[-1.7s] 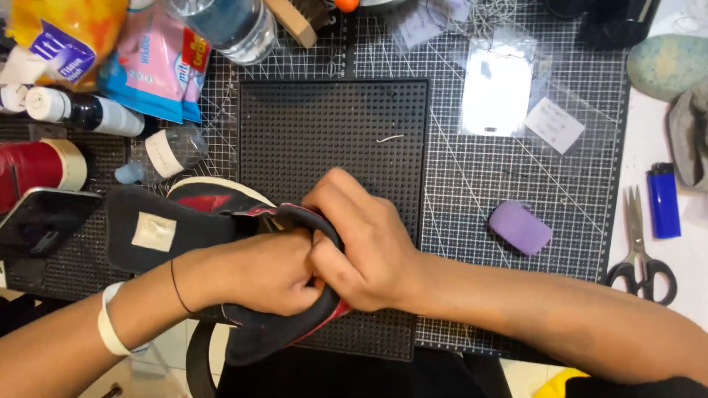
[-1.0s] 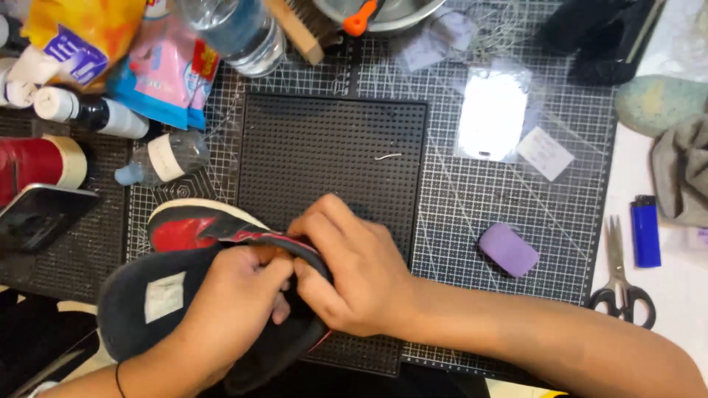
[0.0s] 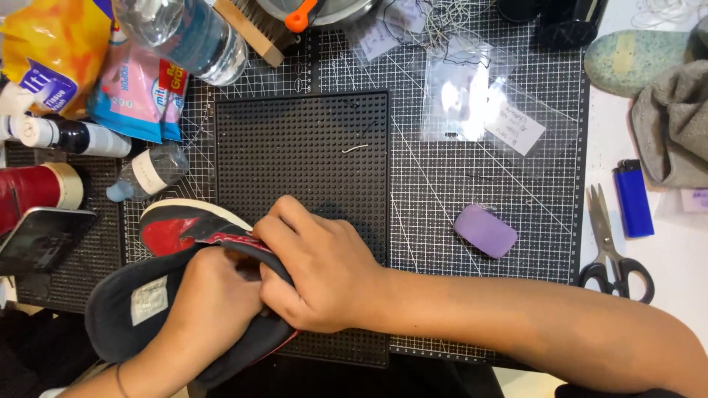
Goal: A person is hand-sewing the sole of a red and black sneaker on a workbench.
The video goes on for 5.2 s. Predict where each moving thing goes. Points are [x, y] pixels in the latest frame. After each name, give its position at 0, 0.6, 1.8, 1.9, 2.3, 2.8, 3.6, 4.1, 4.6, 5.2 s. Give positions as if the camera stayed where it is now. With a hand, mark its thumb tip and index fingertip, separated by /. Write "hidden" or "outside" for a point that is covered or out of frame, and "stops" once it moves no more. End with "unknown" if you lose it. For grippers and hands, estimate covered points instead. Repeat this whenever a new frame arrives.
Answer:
red and black sneaker: [199, 282] [188, 308] [179, 324] [182, 314] [179, 294] [178, 286] [156, 319] [194, 266] [194, 263] [182, 259]
left hand: [265, 282]/[259, 289] [265, 276]/[271, 285] [266, 274]/[267, 287] [271, 272]/[264, 301] [272, 302]/[269, 304] [272, 299]/[274, 301] [255, 285]/[253, 315] [293, 267]/[296, 279] [306, 259]/[312, 271] [280, 277]/[287, 290]
right hand: [264, 269]/[264, 243] [256, 271]/[258, 250] [239, 270]/[248, 256] [249, 268]/[259, 256] [250, 261]/[262, 253] [240, 268]/[251, 259] [223, 280]/[231, 271] [254, 244]/[269, 236] [260, 238]/[273, 228] [266, 263]/[278, 244]

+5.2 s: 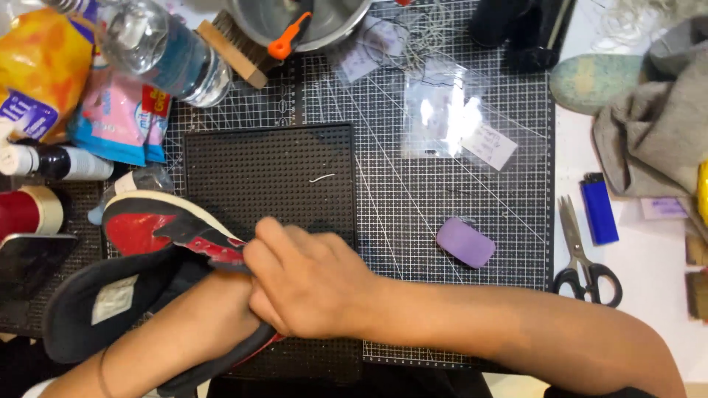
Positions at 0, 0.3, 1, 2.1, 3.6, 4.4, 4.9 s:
red and black sneaker: [171, 282] [170, 286] [176, 285] [151, 289] [157, 288] [182, 298] [145, 299]
left hand: [269, 293]/[277, 306] [259, 288]/[261, 288] [286, 294]/[271, 299] [242, 271]/[231, 279] [204, 282]/[190, 303] [209, 304]/[224, 303] [175, 301]/[142, 310]
right hand: [255, 283]/[267, 264] [234, 272]/[249, 252] [251, 258]/[264, 248] [221, 290]/[216, 263] [219, 264]/[227, 250] [225, 279]/[228, 260] [220, 278]/[235, 259]

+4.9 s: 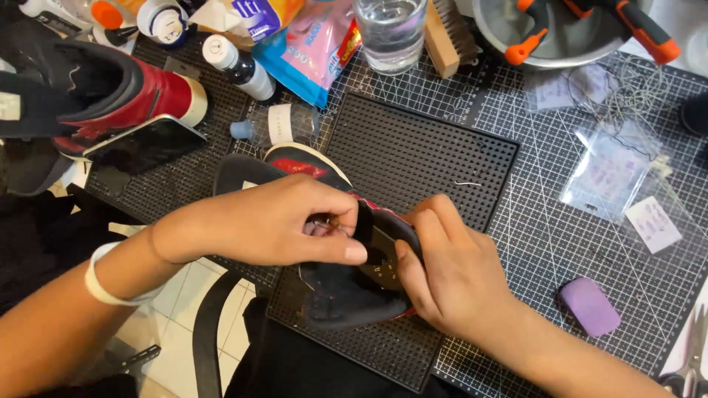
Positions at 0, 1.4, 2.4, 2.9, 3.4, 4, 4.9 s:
red and black sneaker: [326, 234] hidden [267, 244] [342, 215] [353, 204] [349, 218] [356, 222]
left hand: [362, 249]/[323, 243] [307, 267]/[278, 162] [234, 208]/[235, 156] [306, 288]/[344, 246] [322, 219]/[319, 234] [312, 247]/[311, 257] [317, 258]/[329, 259]
right hand: [401, 245]/[407, 231] [471, 247]/[456, 235] [373, 304]/[412, 349] [492, 233]/[485, 230] [411, 291]/[375, 281] [377, 243]/[379, 243] [375, 242]/[379, 255]

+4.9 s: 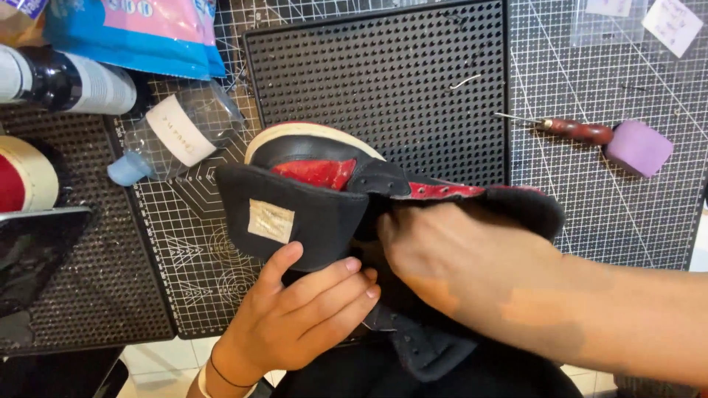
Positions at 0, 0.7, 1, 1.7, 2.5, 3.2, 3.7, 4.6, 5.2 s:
red and black sneaker: [371, 227] [368, 230] [366, 224] [368, 223] [376, 224] [387, 248] [437, 263] [421, 284] [358, 228]
left hand: [359, 302]/[373, 295] [366, 292]/[380, 293] [373, 292]/[387, 294] [375, 297]/[390, 294] [372, 290]/[390, 289] [389, 288]/[406, 283] [373, 325]/[300, 291] [428, 376]/[404, 307] [347, 303]/[351, 258]
right hand: [407, 235]/[415, 244] [344, 280]/[320, 243] [436, 263]/[378, 246] [345, 244]/[339, 234] [401, 246]/[396, 249] [701, 217]/[649, 182] outside/[513, 263] [422, 355]/[489, 305] [519, 335]/[505, 279]

